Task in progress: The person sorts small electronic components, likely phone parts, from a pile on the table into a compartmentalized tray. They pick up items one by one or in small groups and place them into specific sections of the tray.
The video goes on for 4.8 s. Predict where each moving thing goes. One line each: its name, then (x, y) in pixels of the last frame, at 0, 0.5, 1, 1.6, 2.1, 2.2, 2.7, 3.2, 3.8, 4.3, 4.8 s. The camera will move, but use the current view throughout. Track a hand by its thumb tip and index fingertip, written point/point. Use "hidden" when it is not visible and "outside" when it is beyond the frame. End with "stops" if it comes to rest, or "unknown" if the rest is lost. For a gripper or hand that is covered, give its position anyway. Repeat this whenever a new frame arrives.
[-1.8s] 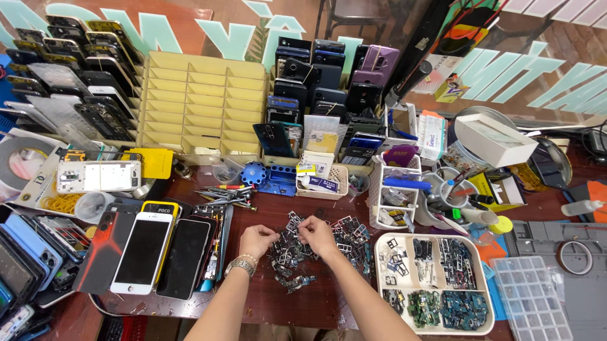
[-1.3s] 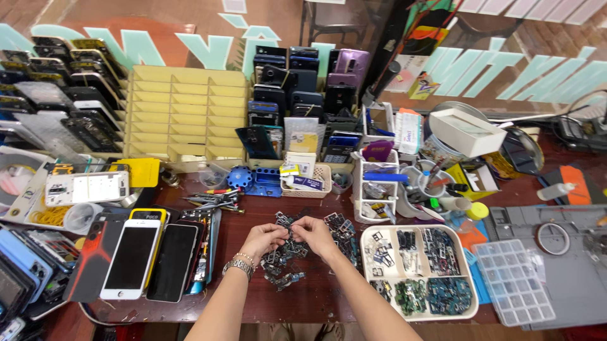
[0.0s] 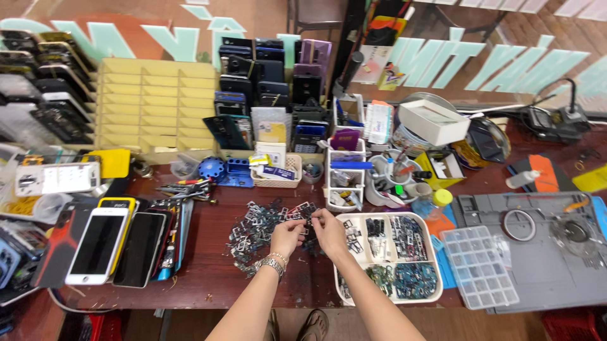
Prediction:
small metal SIM tray: hidden hidden hidden hidden (241, 225) (243, 223) (263, 220) (308, 224) (346, 234) hidden hidden
left hand: (301, 226)/(304, 223) (239, 224)/(240, 221) (234, 241)/(232, 238) (231, 249)/(224, 243) (236, 234)/(235, 230) (238, 229)/(239, 224) (255, 218)/(258, 218) (303, 223)/(305, 222) (332, 234)/(333, 231) (290, 229)/(291, 229) (238, 231)/(238, 230)
right hand: (314, 219)/(315, 216) (262, 229)/(262, 226) (243, 248)/(244, 237) (241, 240)/(237, 227) (246, 223)/(248, 224) (250, 222)/(250, 223) (267, 216)/(266, 218) (311, 227)/(311, 225) (354, 240)/(356, 232) (309, 229)/(311, 223) (272, 232)/(271, 228)

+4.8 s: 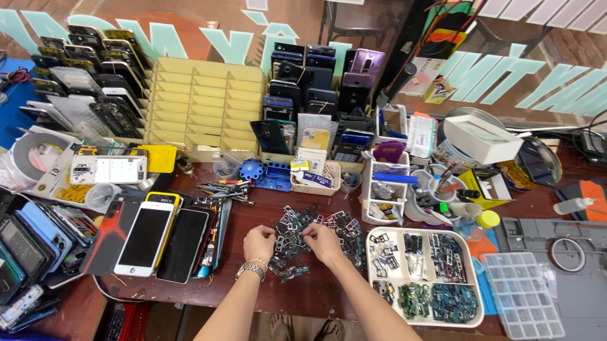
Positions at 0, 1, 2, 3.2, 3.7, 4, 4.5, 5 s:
small dark phone part: hidden (285, 239) (296, 235) (384, 246) (422, 250) (430, 243) hidden hidden
left hand: (273, 234)/(272, 232) (280, 238)/(278, 237) (295, 241)/(294, 238) (379, 246)/(374, 242) (406, 245)/(405, 241) (417, 250)/(419, 246) (392, 238)/(395, 237) (343, 233)/(346, 231)
right hand: (306, 239)/(306, 234) (291, 245)/(292, 238) (299, 234)/(301, 233) (389, 249)/(390, 248) (425, 254)/(426, 254) (433, 244)/(435, 241) (405, 237)/(405, 235) (353, 234)/(354, 233)

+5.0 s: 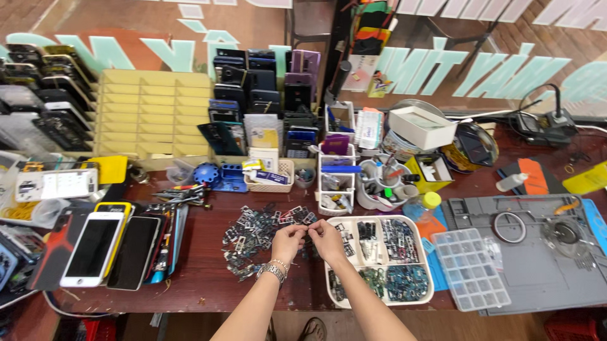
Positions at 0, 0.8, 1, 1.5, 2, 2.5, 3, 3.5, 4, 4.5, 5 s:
small black SIM tray: hidden hidden hidden (251, 229) (258, 227) (284, 224) (332, 236) hidden hidden hidden hidden
left hand: (302, 230)/(306, 228) (228, 228)/(228, 225) (232, 226)/(232, 222) (243, 224)/(236, 222) (247, 224)/(245, 223) (281, 223)/(282, 223) (322, 236)/(324, 237) (309, 230)/(312, 230) (246, 227)/(245, 226) (239, 229)/(234, 222) (237, 230)/(235, 225)
right hand: (311, 230)/(312, 229) (244, 230)/(247, 223) (238, 230)/(246, 222) (252, 227)/(259, 225) (261, 228)/(262, 225) (285, 224)/(286, 225) (336, 236)/(339, 230) (317, 226)/(317, 222) (265, 229)/(266, 225) (248, 227)/(245, 219) (243, 222)/(243, 217)

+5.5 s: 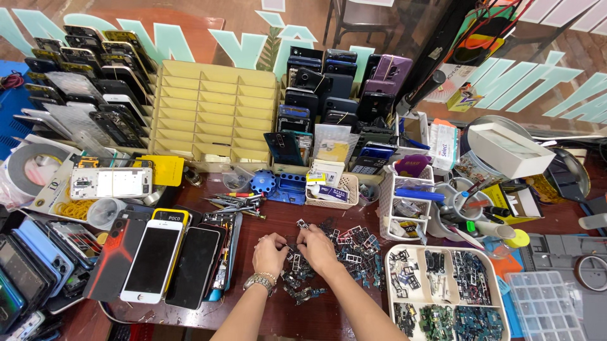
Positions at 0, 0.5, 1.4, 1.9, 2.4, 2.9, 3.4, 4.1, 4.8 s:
small black SIM tray: hidden hidden (321, 237) (321, 240) (336, 241) (392, 255) (402, 258) hidden hidden
left hand: (287, 248)/(283, 243) (284, 244)/(282, 243) (287, 240)/(284, 238) (302, 243)/(303, 238) (333, 243)/(334, 240) (389, 260)/(386, 259) (393, 257)/(390, 255) (327, 242)/(326, 239) (318, 238)/(319, 235)
right hand: (300, 247)/(301, 240) (311, 240)/(312, 238) (324, 239)/(322, 238) (324, 242)/(322, 241) (341, 241)/(339, 239) (396, 259)/(394, 256) (407, 259)/(409, 255) (352, 250)/(353, 248) (340, 240)/(346, 229)

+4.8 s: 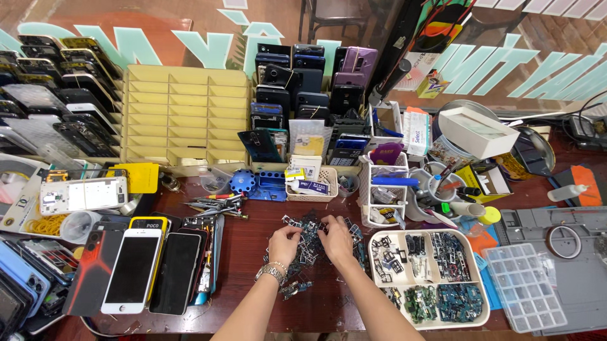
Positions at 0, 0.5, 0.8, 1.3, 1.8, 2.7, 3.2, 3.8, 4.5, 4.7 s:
small silver-framed SIM tray: hidden (321, 235) (326, 233) (332, 236) (378, 242) (422, 249) hidden hidden hidden hidden
dark rectangular SIM tray: hidden hidden hidden hidden hidden hidden hidden (342, 257) (357, 249) (370, 250)
left hand: (299, 232)/(300, 230) (314, 231)/(311, 226) (316, 231)/(317, 233) (320, 239)/(316, 237) (377, 240)/(375, 240) (415, 252)/(414, 249) (328, 244)/(322, 245) (321, 258)/(314, 257) (355, 241)/(354, 242) (367, 247)/(366, 246)
right hand: (320, 232)/(325, 222) (328, 229)/(328, 228) (333, 240)/(334, 236) (341, 238)/(341, 237) (382, 248)/(382, 246) (427, 248)/(430, 245) (352, 254)/(352, 251) (349, 257)/(348, 254) (361, 252)/(360, 253) (375, 252)/(373, 252)

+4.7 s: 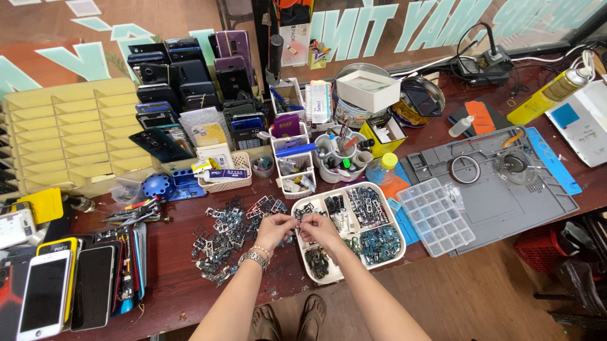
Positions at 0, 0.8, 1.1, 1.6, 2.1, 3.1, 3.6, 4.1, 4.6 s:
dark rectangular SIM tray: (298, 224) (334, 219) (337, 215) (367, 213) hidden hidden hidden hidden hidden
small phone circuit board: hidden hidden hidden hidden hidden (212, 271) (223, 259) (246, 242) (305, 239)
left hand: (294, 221)/(295, 222) (325, 219)/(322, 220) (336, 215)/(334, 216) (361, 218)/(360, 210) (320, 213)/(323, 209) (212, 259)/(210, 257) (217, 254)/(217, 254) (244, 240)/(246, 240) (300, 244)/(301, 242)
right hand: (302, 224)/(301, 225) (340, 220)/(342, 217) (341, 217)/(340, 213) (374, 208)/(375, 201) (327, 209)/(327, 208) (225, 283)/(222, 270) (231, 262)/(234, 256) (251, 241)/(252, 240) (311, 244)/(310, 237)

